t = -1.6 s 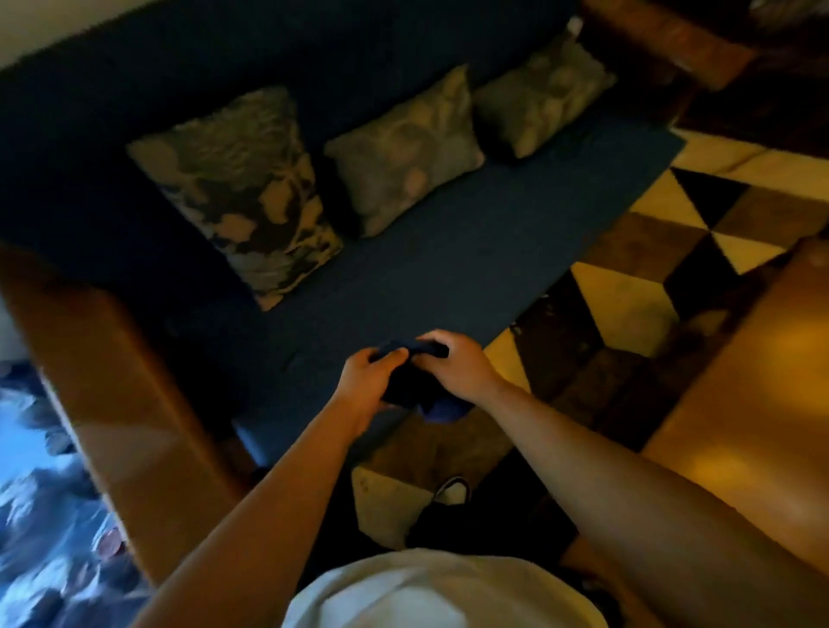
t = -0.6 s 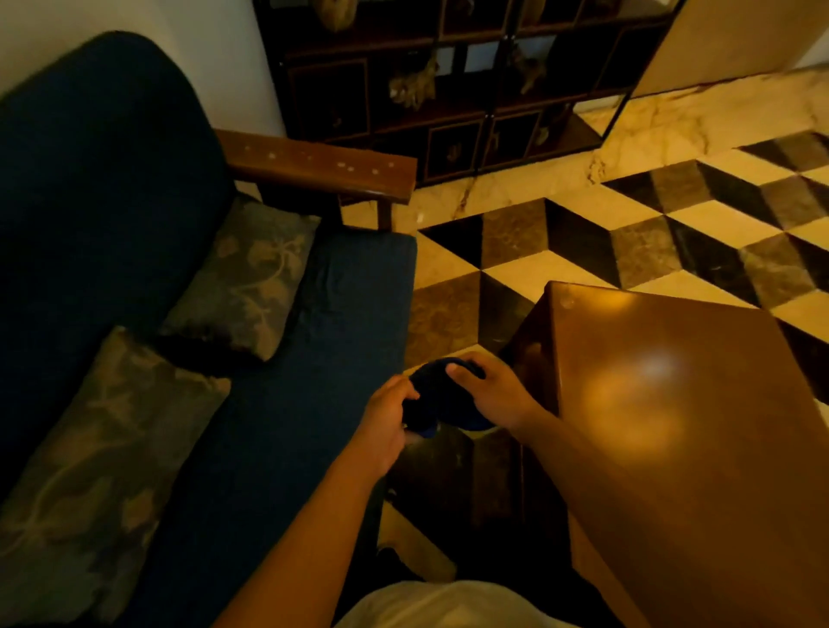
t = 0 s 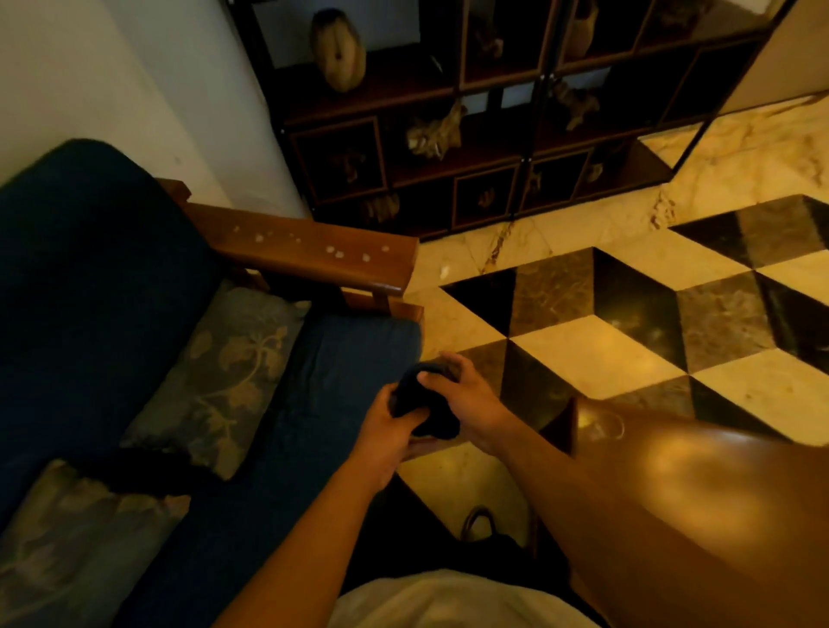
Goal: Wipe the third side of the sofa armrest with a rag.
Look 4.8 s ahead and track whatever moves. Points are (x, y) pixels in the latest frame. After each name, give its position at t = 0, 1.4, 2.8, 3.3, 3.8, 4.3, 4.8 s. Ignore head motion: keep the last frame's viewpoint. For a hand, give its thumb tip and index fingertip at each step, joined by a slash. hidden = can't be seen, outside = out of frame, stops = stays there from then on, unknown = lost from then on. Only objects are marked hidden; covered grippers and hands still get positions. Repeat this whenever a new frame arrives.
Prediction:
dark blue rag: (426, 400) (378, 243) (356, 296) (379, 288) (362, 262) (314, 233) (364, 240)
left hand: (425, 404)/(418, 390) (360, 287)/(367, 281) (334, 321)/(353, 312) (338, 316)/(360, 304) (327, 299)/(349, 291) (318, 295)/(337, 289) (314, 295)/(327, 285)
right hand: (413, 373)/(425, 360) (377, 253)/(364, 245) (359, 308)/(355, 313) (385, 297)/(371, 302) (364, 274)/(349, 271) (303, 229)/(297, 223) (347, 245)/(335, 231)

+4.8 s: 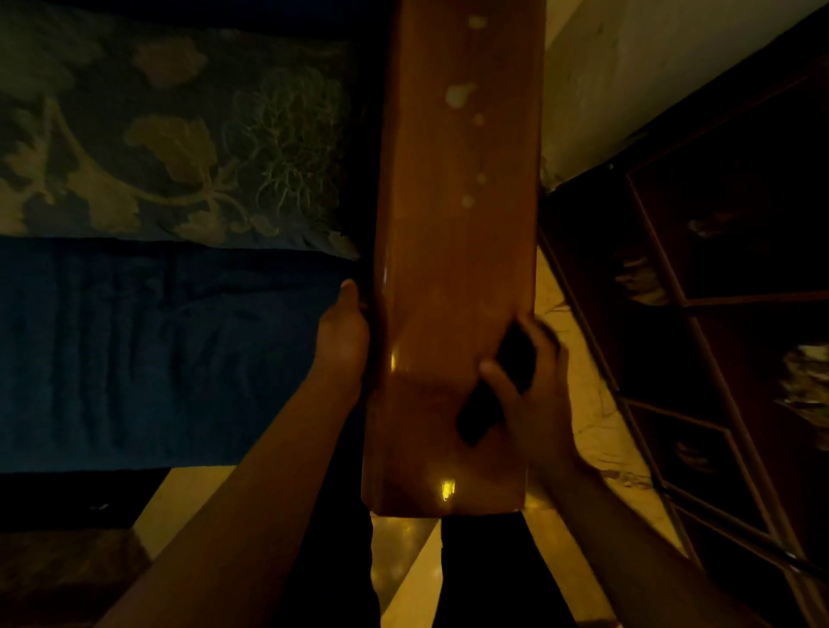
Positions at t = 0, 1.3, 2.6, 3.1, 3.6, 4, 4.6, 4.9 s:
dark blue rag: (503, 377) (390, 287) (480, 124) outside (493, 60) outside (408, 215) (397, 259)
left hand: (348, 281)/(383, 301) (294, 273)/(340, 282) (348, 78)/(385, 119) (347, 78)/(372, 119) (336, 84)/(374, 120) (337, 99)/(377, 134) (378, 299)/(380, 311) (389, 452)/(369, 461)
right hand: (480, 336)/(521, 286) (374, 300)/(366, 283) (467, 120)/(443, 83) outside (472, 66)/(458, 33) outside (388, 241)/(362, 227) (376, 273)/(346, 255)

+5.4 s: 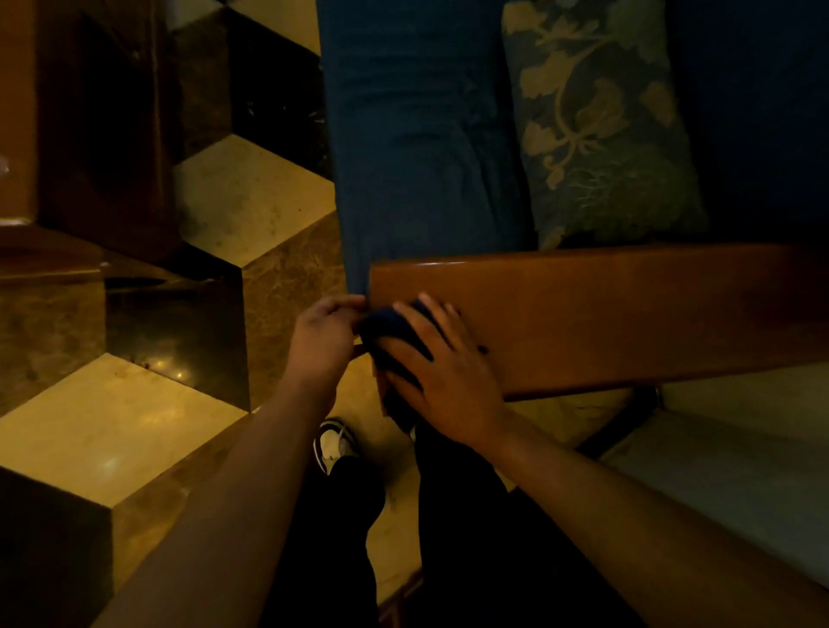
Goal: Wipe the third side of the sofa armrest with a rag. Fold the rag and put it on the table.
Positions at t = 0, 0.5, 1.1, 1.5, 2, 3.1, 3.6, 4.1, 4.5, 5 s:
dark blue rag: (404, 343) (590, 285) (638, 366) (316, 445) outside hidden hidden hidden hidden hidden
left hand: (352, 306)/(367, 299) (359, 319)/(373, 322) (371, 401)/(380, 404) (270, 431)/(296, 431) outside unknown
right hand: (409, 371)/(398, 334) (590, 287)/(611, 264) (613, 395)/(634, 356) (320, 465)/(297, 412) outside unknown

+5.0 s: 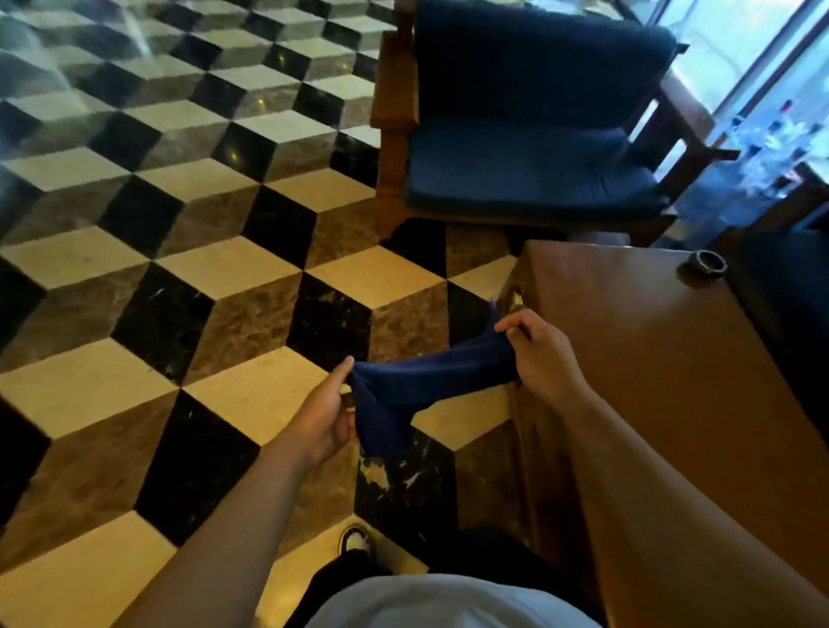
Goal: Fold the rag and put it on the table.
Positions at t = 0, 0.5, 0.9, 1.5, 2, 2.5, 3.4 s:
dark blue rag: (421, 383) (491, 282) (527, 226) (575, 149) (588, 187) (587, 199) (575, 220)
left hand: (358, 361)/(371, 368) (432, 247)/(435, 253) (490, 173)/(498, 177) (546, 100)/(547, 112) (587, 187)/(585, 194) (599, 172)/(600, 174) (578, 205)/(577, 207)
right hand: (515, 329)/(498, 328) (554, 305)/(549, 280) (583, 254)/(583, 246) (632, 178)/(633, 180) (593, 185)/(576, 183) (601, 214)/(605, 220) (585, 235)/(582, 236)

